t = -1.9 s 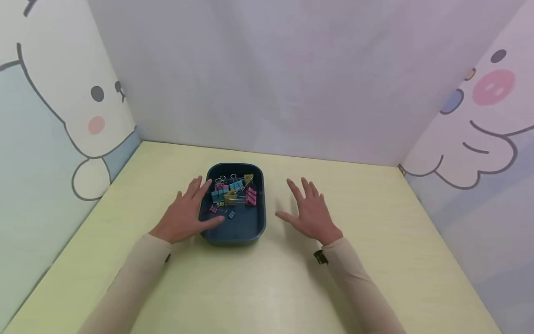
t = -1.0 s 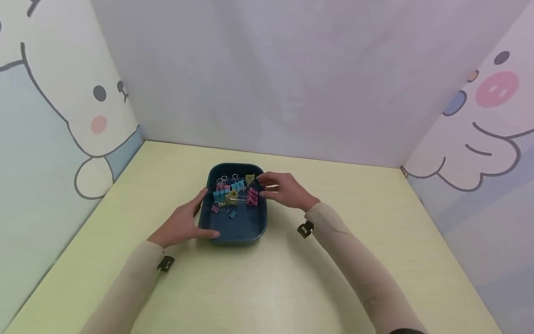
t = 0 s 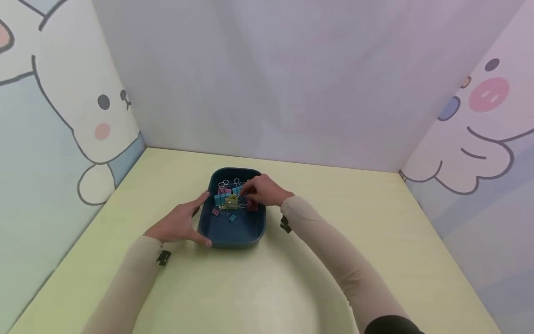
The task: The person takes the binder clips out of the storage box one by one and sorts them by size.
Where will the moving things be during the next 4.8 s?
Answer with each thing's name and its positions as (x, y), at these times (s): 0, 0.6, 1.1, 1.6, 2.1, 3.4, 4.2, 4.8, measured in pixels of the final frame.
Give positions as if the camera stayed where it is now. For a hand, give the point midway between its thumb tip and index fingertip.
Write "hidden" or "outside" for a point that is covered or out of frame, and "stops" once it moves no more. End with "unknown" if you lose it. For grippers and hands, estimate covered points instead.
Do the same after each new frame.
large pink binder clip: (252, 205) (253, 204) (255, 188) (282, 185) (283, 196) stops
right hand: (241, 197) (246, 195) (250, 174) (280, 170) (284, 184) (284, 179) (250, 194) (242, 207)

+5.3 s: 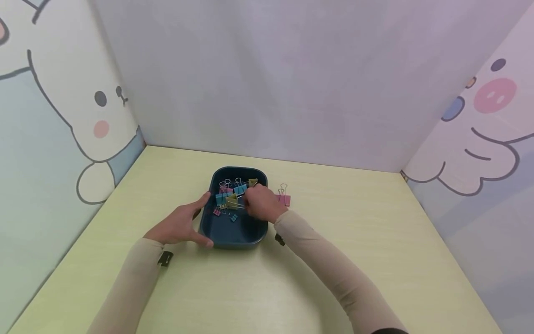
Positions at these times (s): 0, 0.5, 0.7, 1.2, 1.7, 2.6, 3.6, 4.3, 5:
large yellow binder clip: (232, 200) (242, 207) (243, 204) (258, 197) (292, 195) (300, 203) stops
right hand: (244, 208) (244, 199) (247, 193) (259, 184) (292, 180) (300, 190) (300, 188) (289, 182) (247, 180)

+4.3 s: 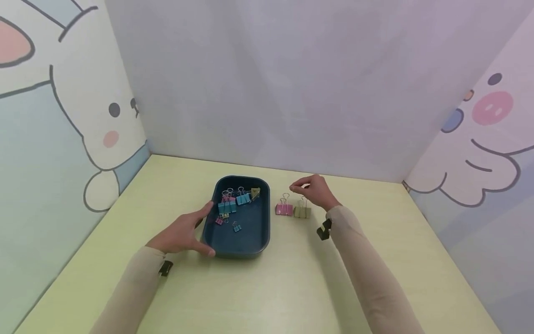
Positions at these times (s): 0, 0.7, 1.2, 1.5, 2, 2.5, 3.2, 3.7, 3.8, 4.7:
large blue binder clip: (227, 207) (227, 207) (227, 207) (227, 207) (226, 207) (228, 209) (236, 204) (258, 201) (265, 199) (321, 205)
right hand: (291, 189) (250, 187) (226, 180) (219, 189) (221, 197) (224, 198) (231, 189) (254, 187) (261, 185) (322, 193)

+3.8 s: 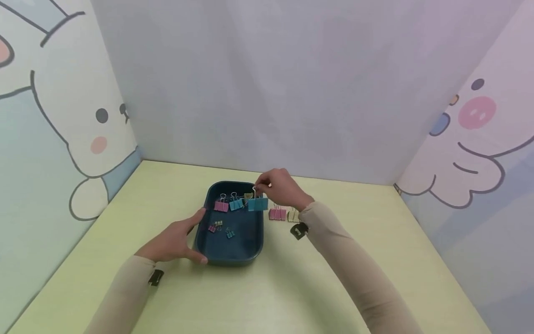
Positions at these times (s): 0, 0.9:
large blue binder clip: (258, 204) (314, 209)
right hand: (255, 190) (315, 196)

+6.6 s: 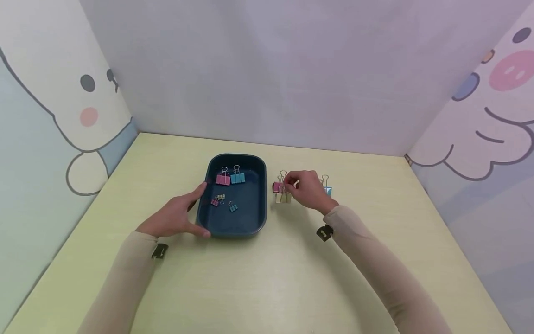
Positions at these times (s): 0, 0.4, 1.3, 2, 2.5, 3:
medium yellow binder clip: (283, 197) (282, 207) stops
right hand: (284, 187) (285, 197) (283, 188) (274, 169) (249, 155) (224, 158)

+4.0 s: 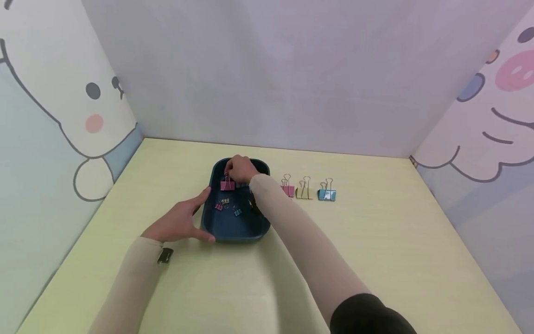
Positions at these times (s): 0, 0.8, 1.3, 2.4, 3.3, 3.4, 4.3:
medium pink binder clip: (228, 186) (233, 179) (244, 184) (307, 204) (307, 213) stops
right hand: (224, 173) (232, 167) (243, 169) (309, 194) (309, 204) (309, 203) (295, 183)

